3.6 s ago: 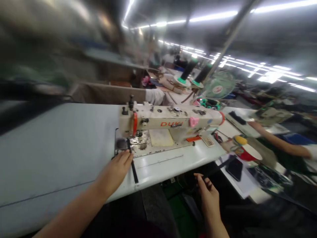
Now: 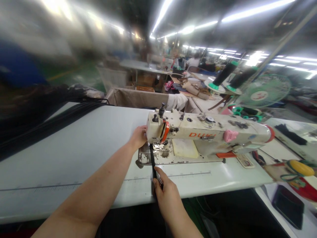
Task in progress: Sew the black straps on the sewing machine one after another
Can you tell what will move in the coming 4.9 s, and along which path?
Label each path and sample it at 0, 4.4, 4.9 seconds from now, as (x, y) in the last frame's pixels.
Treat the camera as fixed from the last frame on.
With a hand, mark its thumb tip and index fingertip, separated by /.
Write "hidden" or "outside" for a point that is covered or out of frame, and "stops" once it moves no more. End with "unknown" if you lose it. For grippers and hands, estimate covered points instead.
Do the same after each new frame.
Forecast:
black strap: (154, 169) (152, 149) (152, 157)
left hand: (151, 134)/(153, 130) (5, 169)/(11, 162) (138, 165)/(143, 155)
right hand: (156, 179)/(153, 166) (156, 171)/(153, 156) (155, 172)/(155, 158)

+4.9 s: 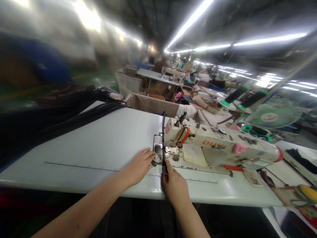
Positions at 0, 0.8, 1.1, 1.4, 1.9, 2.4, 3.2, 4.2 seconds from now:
black strap: (164, 159) (165, 166) (164, 155) (163, 149) (163, 123) (162, 147) hidden (140, 135)
small metal thread snips: hidden (180, 178) (183, 198) (187, 226) (187, 179) (186, 181) stops
left hand: (152, 164)/(156, 156) (158, 163)/(165, 157) (157, 163)/(164, 157) (156, 163)/(164, 157) (156, 163)/(164, 157) (159, 159)/(164, 154) unknown
right hand: (166, 173)/(166, 160) (174, 172)/(169, 170) (177, 194)/(168, 176) (181, 221)/(168, 218) (185, 175)/(181, 171) (184, 176)/(180, 171) stops

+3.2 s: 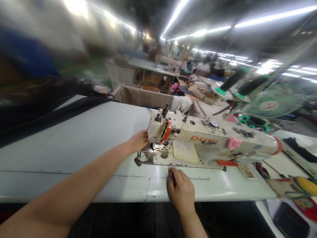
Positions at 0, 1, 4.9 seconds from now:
black strap: hidden (124, 131) (146, 182)
small metal thread snips: (173, 178) (173, 179) outside
right hand: (173, 176)/(169, 171) (173, 176)/(170, 170) (240, 225)/(231, 227)

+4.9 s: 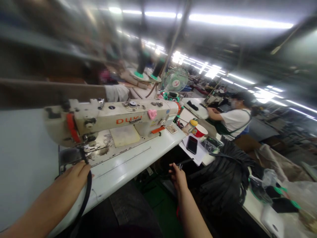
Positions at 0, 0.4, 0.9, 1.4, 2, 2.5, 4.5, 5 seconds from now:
black strap: (88, 188) (92, 184) (94, 188) (97, 176) (80, 151) (67, 129) hidden (71, 131)
black strap: (187, 161) (162, 157) (119, 175) (117, 200) (120, 175) (114, 169) (88, 167) (87, 164)
small metal thread snips: (180, 167) (162, 167) (129, 183) (133, 194) (131, 177) (125, 173) (96, 170) (95, 167)
left hand: (79, 176)/(93, 169) (81, 173)/(92, 165) (81, 172)/(90, 165) (81, 173)/(90, 166) (85, 171)/(90, 165) (86, 170)/(91, 164) unknown
right hand: (172, 162)/(170, 166) (154, 164)/(154, 169) (121, 182)/(119, 171) (127, 201)/(124, 202) (118, 180)/(120, 170) (111, 175)/(116, 164) (90, 171)/(88, 161) (91, 170)/(88, 160)

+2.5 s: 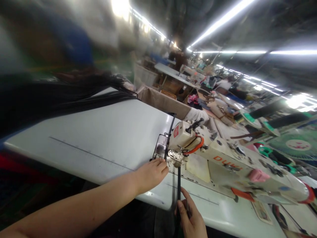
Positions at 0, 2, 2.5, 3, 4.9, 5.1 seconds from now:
black strap: (169, 134) hidden (167, 135) (159, 125) (119, 121) (68, 103)
black strap: (179, 192) (164, 170) (165, 167) (167, 167) (166, 155) (166, 155)
small metal thread snips: (187, 209) (167, 178) (167, 175) (174, 181) hidden hidden
right hand: (179, 199)/(179, 187) (165, 176)/(165, 165) (165, 175)/(165, 163) (170, 175)/(171, 167) (164, 179)/(164, 164) (164, 176)/(164, 163)

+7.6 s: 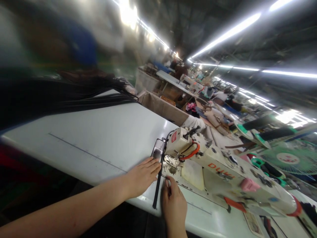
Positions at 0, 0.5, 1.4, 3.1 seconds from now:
black strap: (160, 172) (163, 157) (162, 152) (151, 126)
left hand: (158, 178)/(163, 167) (156, 177)/(162, 168) (155, 165)/(163, 160) (157, 150)/(159, 150)
right hand: (167, 182)/(167, 176) (167, 189)/(166, 178) (167, 191)/(166, 178) (167, 194)/(165, 182)

